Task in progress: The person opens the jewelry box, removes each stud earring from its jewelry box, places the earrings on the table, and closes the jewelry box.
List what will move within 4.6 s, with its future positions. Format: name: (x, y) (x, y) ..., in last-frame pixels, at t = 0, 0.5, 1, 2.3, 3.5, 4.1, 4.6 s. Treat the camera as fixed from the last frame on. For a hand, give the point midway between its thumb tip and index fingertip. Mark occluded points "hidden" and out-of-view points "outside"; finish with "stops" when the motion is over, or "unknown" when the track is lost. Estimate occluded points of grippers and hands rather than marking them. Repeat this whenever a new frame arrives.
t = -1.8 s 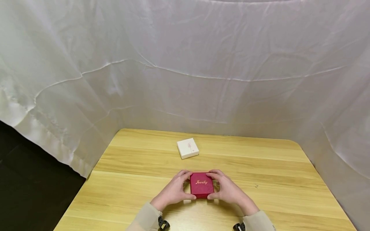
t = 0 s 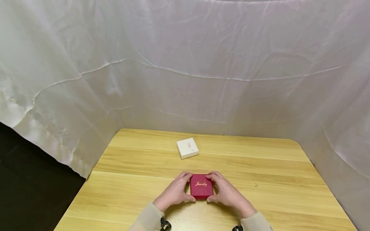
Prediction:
red jewelry box lid with gold lettering: (201, 185) (201, 186) (201, 186) (227, 179) (242, 181) (242, 182) (239, 182)
left hand: (196, 186) (195, 182) (197, 185) (219, 179) (235, 181) (231, 179) (211, 169)
right hand: (207, 187) (208, 182) (207, 184) (234, 177) (250, 179) (251, 178) (238, 171)

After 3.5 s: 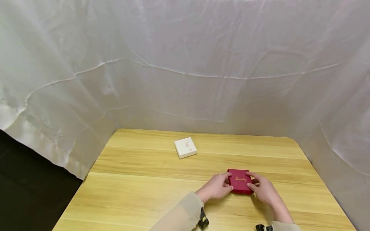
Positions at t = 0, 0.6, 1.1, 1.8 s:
left hand: (233, 180) (229, 178) (209, 168) (197, 167)
right hand: (248, 178) (248, 177) (235, 170) (235, 173)

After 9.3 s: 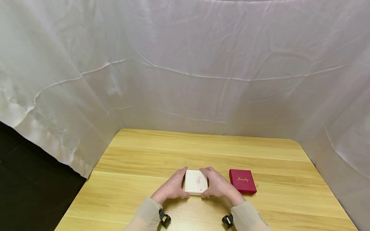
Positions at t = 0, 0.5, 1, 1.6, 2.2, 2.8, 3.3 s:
white jewelry box lid with pink print: (196, 182) (195, 181) (196, 180) (196, 180) (196, 179) (182, 172) (167, 162)
white jewelry box base with black lining: hidden hidden (196, 194) (196, 194) (196, 194) (196, 184) (196, 183)
left hand: (189, 181) (188, 180) (190, 180) (191, 180) (191, 178) (177, 173) (163, 162)

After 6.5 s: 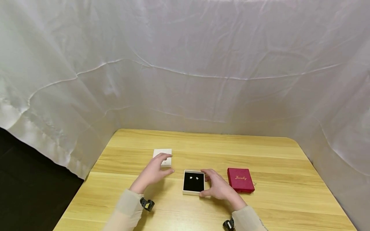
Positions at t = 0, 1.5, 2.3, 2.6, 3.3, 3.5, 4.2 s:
small star stud earring: (191, 178) (191, 178) (191, 178) (190, 180) (188, 179) (182, 178) (161, 178)
left hand: (174, 163) (192, 178) (192, 179) (191, 181) (188, 180) (183, 178) (162, 179)

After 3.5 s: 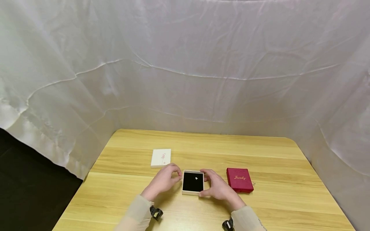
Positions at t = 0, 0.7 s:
small star stud earring: (181, 178) (160, 178)
left hand: (182, 178) (162, 179)

